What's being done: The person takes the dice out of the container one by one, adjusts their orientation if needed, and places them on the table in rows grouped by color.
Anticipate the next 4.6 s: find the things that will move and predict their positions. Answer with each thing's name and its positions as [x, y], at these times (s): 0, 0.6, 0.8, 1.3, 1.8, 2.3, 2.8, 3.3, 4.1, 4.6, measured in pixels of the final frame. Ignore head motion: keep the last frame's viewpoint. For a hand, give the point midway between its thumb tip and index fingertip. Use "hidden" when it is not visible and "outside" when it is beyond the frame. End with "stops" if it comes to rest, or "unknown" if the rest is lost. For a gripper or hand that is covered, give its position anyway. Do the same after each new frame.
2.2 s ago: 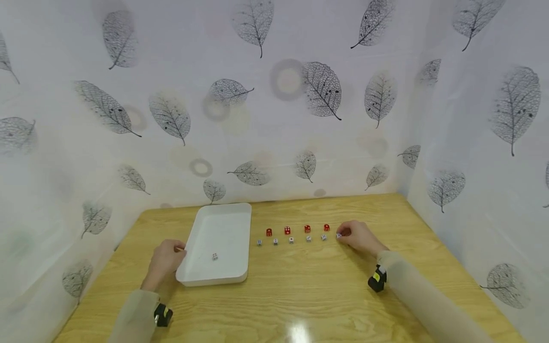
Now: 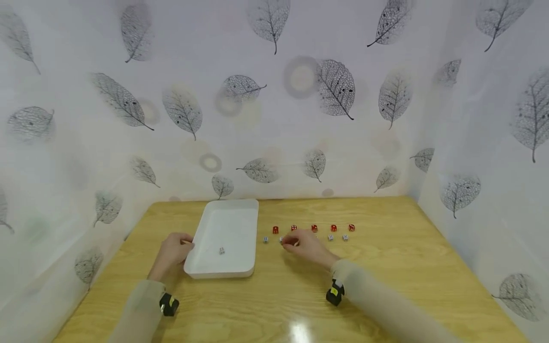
small white die: [221, 251] [221, 251] [221, 251] [221, 251] [223, 253] [226, 254] [232, 245] [262, 241] [306, 235] [330, 231]
right hand: [282, 246] [242, 244] [236, 245] [226, 250] [222, 256] [223, 256] [231, 245] [259, 243] [303, 237] [329, 233]

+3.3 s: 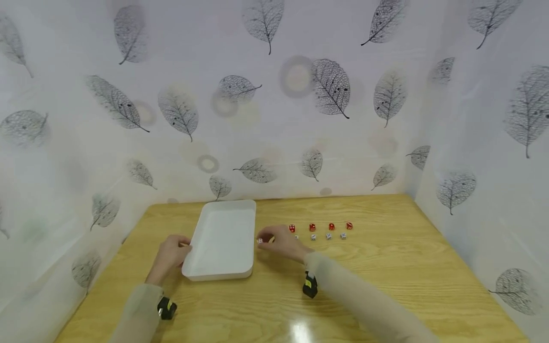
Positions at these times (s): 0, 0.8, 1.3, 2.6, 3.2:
small white die: [260, 241] [304, 235] [328, 230] [361, 233] [360, 234]
right hand: [256, 243] [301, 236] [326, 232] [359, 236] [358, 237]

